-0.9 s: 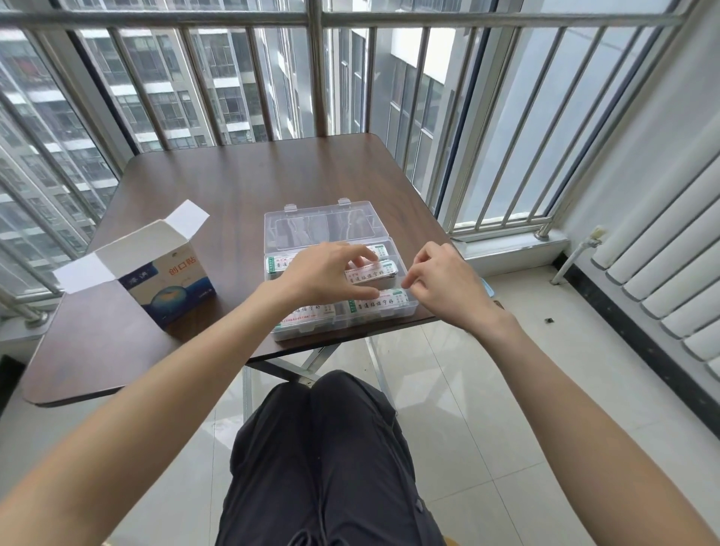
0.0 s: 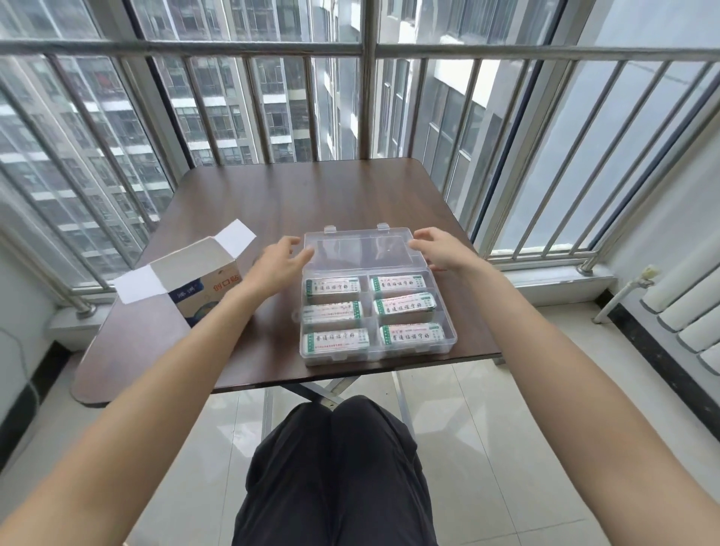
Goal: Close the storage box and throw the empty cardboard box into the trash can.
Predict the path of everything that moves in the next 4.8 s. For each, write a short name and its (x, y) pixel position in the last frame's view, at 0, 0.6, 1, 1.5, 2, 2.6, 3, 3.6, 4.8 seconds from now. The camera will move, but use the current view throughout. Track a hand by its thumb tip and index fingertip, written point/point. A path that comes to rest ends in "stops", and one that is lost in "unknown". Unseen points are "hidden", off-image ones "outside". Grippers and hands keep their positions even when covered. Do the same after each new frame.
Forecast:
clear plastic storage box with hinged lid: (370, 295) (371, 275) (376, 318) (374, 322) (374, 320) (372, 324) (373, 326) (373, 319) (373, 304)
blue and white cardboard bandage box: (200, 281) (200, 281) (200, 281) (200, 281) (200, 281) (200, 281) (200, 281) (200, 281) (172, 297)
left hand: (313, 249)/(298, 243) (305, 224)/(296, 216) (301, 280)/(304, 273) (330, 379)/(303, 306) (336, 368)/(354, 338) (352, 370)/(357, 341) (350, 372)/(356, 339) (344, 359)/(350, 331) (170, 309)/(138, 297)
right hand: (408, 241)/(414, 235) (453, 196)/(437, 200) (472, 266)/(447, 266) (443, 342)/(451, 354) (428, 355)/(419, 329) (411, 362)/(413, 333) (414, 360)/(419, 329) (410, 354)/(416, 328) (171, 272)/(206, 242)

